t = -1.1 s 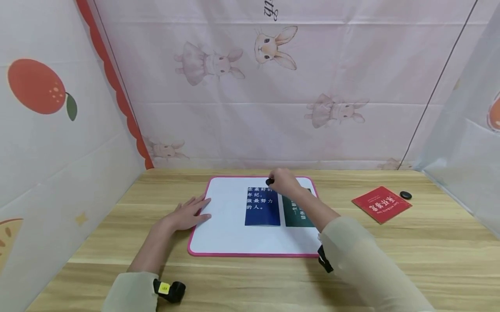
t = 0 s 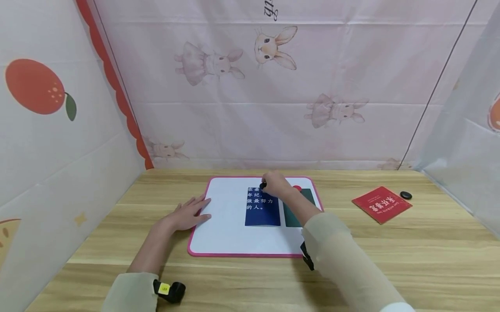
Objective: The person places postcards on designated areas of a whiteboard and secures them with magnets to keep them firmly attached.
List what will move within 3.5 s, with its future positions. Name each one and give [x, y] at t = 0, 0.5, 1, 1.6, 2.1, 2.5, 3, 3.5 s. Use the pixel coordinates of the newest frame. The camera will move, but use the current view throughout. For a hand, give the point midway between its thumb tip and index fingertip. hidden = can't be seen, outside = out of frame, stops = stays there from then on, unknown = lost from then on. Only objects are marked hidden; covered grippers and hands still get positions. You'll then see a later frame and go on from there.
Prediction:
right hand: [259, 186] [257, 186] [258, 187] [257, 187] [257, 187] [261, 186] [280, 182] [301, 184]

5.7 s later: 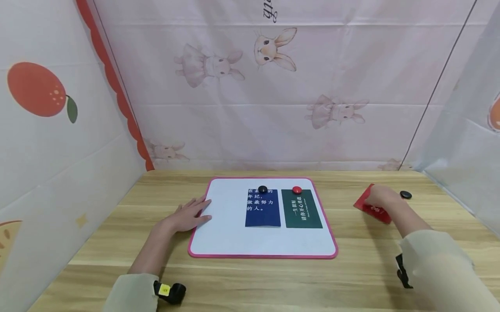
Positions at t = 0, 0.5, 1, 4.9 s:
red postcard: hidden hidden [374, 201] [347, 190]

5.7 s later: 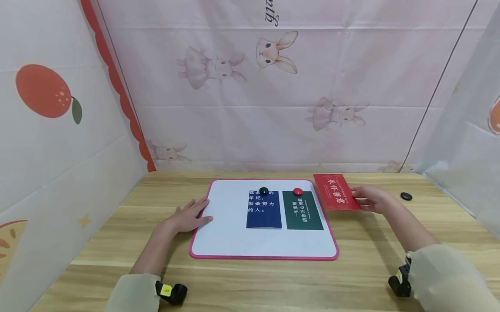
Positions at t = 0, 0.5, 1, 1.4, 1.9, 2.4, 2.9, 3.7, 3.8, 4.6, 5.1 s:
red postcard: [337, 192] [328, 190] [320, 191] [312, 191] [303, 190] [296, 191] [290, 190] [278, 191] [276, 191] [266, 191] [260, 190]
right hand: [347, 192] [338, 189] [330, 187] [323, 187] [314, 186] [306, 185] [301, 186] [289, 187] [287, 187] [277, 187] [272, 187]

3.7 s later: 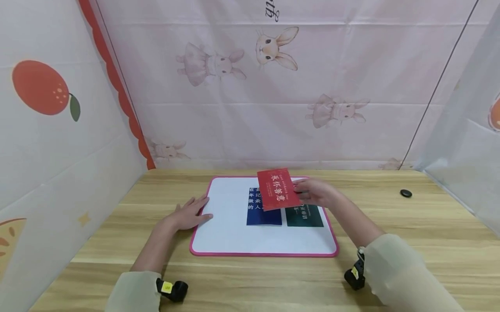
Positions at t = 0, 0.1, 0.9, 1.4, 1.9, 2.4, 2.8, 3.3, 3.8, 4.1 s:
red postcard: [278, 189] [276, 189] [266, 188] [261, 188] [256, 187] [252, 189] [247, 192] [240, 196] [233, 199] [231, 202]
right hand: [289, 185] [288, 185] [277, 184] [272, 185] [266, 185] [262, 186] [257, 188] [250, 191] [243, 194] [240, 195]

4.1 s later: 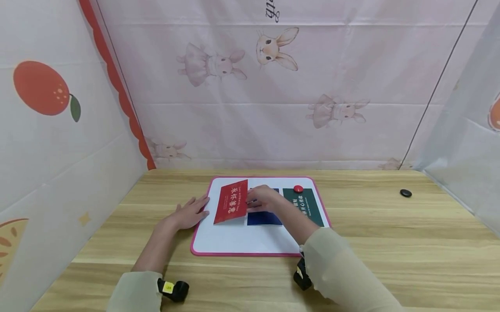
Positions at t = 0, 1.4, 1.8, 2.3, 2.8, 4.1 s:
right hand: [241, 196] [238, 201] [239, 201] [240, 202] [243, 197] [296, 188]

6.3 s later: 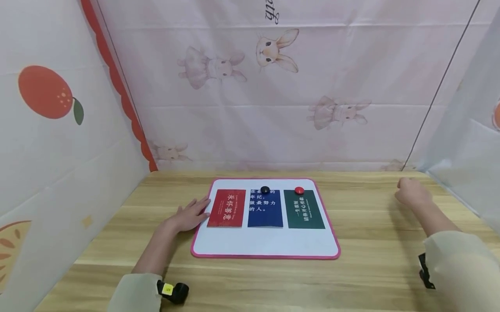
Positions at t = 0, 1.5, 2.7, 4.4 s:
black round magnet: hidden [401, 197] [376, 189] [342, 187]
right hand: [397, 190] [399, 199] [371, 190] [336, 188]

